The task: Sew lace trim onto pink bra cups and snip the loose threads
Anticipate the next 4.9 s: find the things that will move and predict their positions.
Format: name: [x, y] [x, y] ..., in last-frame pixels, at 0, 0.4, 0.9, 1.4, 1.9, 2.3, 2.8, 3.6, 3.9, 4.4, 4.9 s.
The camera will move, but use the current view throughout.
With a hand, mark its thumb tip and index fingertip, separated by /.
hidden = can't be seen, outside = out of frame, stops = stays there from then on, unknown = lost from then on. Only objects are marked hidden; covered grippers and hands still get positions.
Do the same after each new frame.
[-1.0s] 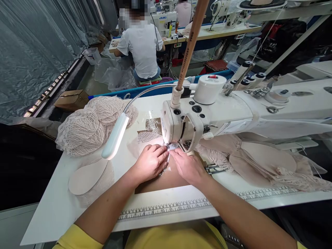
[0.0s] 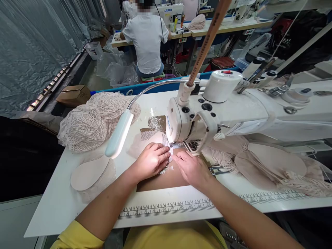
pink bra cup with lace: [150, 146] [149, 142] [150, 139] [135, 138] stops
pink bra cup with lace: [92, 175] [92, 175] [92, 175] [84, 180] [143, 209] [164, 176] [170, 183] [164, 175] [163, 171] [158, 169] [158, 167]
left hand: [169, 160]/[173, 156] [167, 154]/[171, 147] [157, 143]/[158, 136] [124, 152]/[118, 147] [137, 194]/[141, 175] [156, 152]/[161, 146] [174, 168]/[176, 163] [170, 162]/[172, 149] [167, 159]/[170, 151] [170, 165]/[172, 153] [165, 161]/[166, 161]
right hand: [181, 161]/[172, 157] [180, 157]/[171, 150] [180, 157]/[171, 152] [178, 158]/[172, 154] [179, 159]/[173, 155] [175, 168]/[177, 174] [177, 161]/[175, 162] [177, 157]/[172, 151] [178, 156]/[172, 150] [177, 157]/[172, 153] [180, 158]/[172, 154]

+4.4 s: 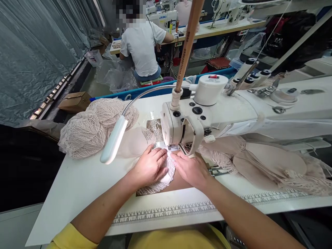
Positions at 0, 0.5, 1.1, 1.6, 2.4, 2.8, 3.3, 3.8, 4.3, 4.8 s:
pink bra cup with lace: [157, 173] [157, 170] [157, 169] [156, 166] [155, 156] [153, 153] [153, 150] [152, 149] stops
left hand: [168, 168]/[170, 156] [163, 164]/[165, 164] [164, 162]/[171, 157] [164, 162]/[172, 155] [165, 160]/[170, 150] [166, 167]/[169, 154] [166, 163]/[171, 156] [167, 164]/[171, 155] [169, 163]/[171, 152] [167, 164]/[171, 155]
right hand: [176, 160]/[170, 156] [178, 160]/[171, 157] [178, 160]/[169, 156] [178, 159]/[170, 153] [178, 159]/[168, 151] [179, 161]/[169, 155] [179, 160]/[170, 156] [178, 164]/[170, 161] [180, 164]/[171, 159] [179, 168]/[173, 168]

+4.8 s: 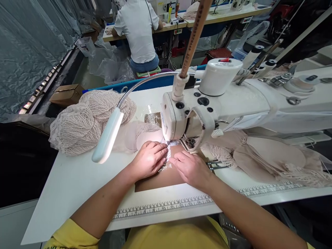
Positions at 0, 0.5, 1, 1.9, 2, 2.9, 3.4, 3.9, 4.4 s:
pink bra cup with lace: [149, 142] [149, 140] [146, 137] [147, 139] [147, 139] [150, 153] [149, 153] [148, 149] [147, 147]
left hand: [167, 159]/[170, 150] [165, 154]/[169, 148] [163, 151]/[167, 145] [163, 152]/[165, 142] [163, 152]/[165, 142] [165, 163]/[163, 166] [169, 165]/[171, 158] [165, 159]/[170, 152] [160, 155]/[168, 147]
right hand: [178, 163]/[172, 163] [179, 156]/[170, 152] [178, 154]/[169, 149] [178, 154]/[169, 148] [178, 154]/[169, 148] [181, 155]/[171, 150] [174, 164]/[175, 167] [175, 160]/[175, 163] [174, 160]/[172, 160]

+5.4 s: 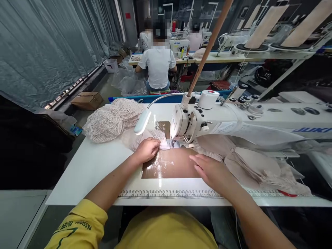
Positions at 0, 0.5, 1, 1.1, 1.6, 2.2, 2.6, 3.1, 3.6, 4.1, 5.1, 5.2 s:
pink bra cup with lace: [130, 138] [130, 138] [130, 138] [130, 138] [130, 138] [130, 138] [130, 138] [130, 138] [130, 138] [141, 144] [149, 171] [149, 170]
pink bra cup with lace: [151, 141] [163, 169] [161, 169] [160, 171] [159, 175] [160, 176] [160, 179] [165, 180] [169, 182] [170, 180] [184, 184] [184, 184]
metal thread snips: [204, 165] [201, 165] [203, 162] [194, 163] [172, 157] [172, 160] [171, 159] [174, 155] [175, 159] [162, 181] [167, 154] [166, 154]
left hand: [159, 148]/[162, 150] [161, 159]/[162, 145] [164, 157]/[161, 155] [166, 158]/[164, 157] [167, 160]/[169, 160] [168, 162]/[160, 167] [167, 163]/[167, 166] [157, 163]/[163, 156] [158, 169]/[159, 166] [147, 141]/[144, 132] [156, 160]/[161, 149] [159, 163]/[161, 151]
right hand: [197, 165]/[189, 158] [212, 169]/[199, 162] [203, 166]/[194, 156] [193, 165]/[185, 154] [171, 160]/[165, 154] [170, 162]/[164, 158] [167, 161]/[163, 153] [168, 162]/[170, 159] [170, 162]/[169, 165] [166, 176]/[162, 178] [163, 156]/[167, 161] [163, 156]/[165, 160]

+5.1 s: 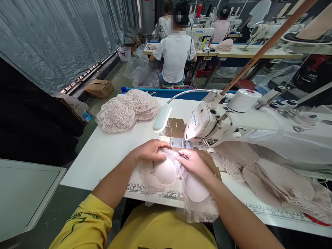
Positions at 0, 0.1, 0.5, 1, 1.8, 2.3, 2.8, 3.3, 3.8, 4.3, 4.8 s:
pink bra cup with lace: [163, 171] [164, 171] [164, 173] [166, 174] [157, 167] [163, 168] [164, 170] [170, 172] [171, 172] [168, 170] [168, 173]
left hand: [167, 158]/[173, 148] [170, 162]/[173, 150] [177, 160]/[176, 161] [178, 161]/[179, 163] [162, 154]/[159, 155] [174, 156]/[172, 156] [177, 157]/[174, 160] [176, 160]/[172, 159] [178, 160]/[173, 161] [176, 156]/[175, 159] [179, 157]/[176, 161]
right hand: [176, 155]/[179, 161] [176, 155]/[177, 160] [180, 155]/[175, 154] [178, 157]/[175, 158] [177, 158]/[179, 167] [179, 154]/[175, 152] [178, 156]/[175, 155] [177, 156]/[175, 158] [180, 151]/[181, 157] [181, 157]/[179, 156] [176, 159]/[179, 159]

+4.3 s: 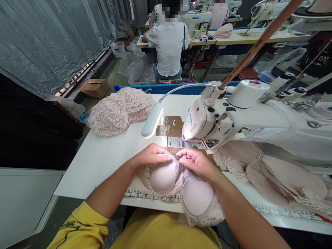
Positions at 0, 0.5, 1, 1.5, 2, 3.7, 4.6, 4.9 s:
pink bra cup with lace: [163, 176] [164, 179] [165, 175] [169, 166] [172, 152] [169, 142] [50, 108] [105, 119]
pink bra cup with lace: [199, 198] [199, 198] [199, 198] [199, 198] [199, 198] [198, 199] [103, 94] [124, 100]
metal thread snips: [178, 158] [178, 160] [181, 156] [198, 155] [187, 159] [216, 179] [133, 102] [145, 123]
left hand: [172, 159]/[173, 161] [175, 160]/[173, 164] [165, 156]/[162, 157] [173, 147]/[172, 149] [183, 159]/[184, 152] [175, 149]/[179, 140] [64, 105]/[66, 105] [120, 122]/[115, 107]
right hand: [179, 159]/[176, 158] [173, 162]/[177, 161] [178, 162]/[177, 164] [192, 155]/[193, 158] [192, 160]/[183, 152] [205, 180]/[211, 181] [128, 104]/[123, 93] [142, 121]/[135, 115]

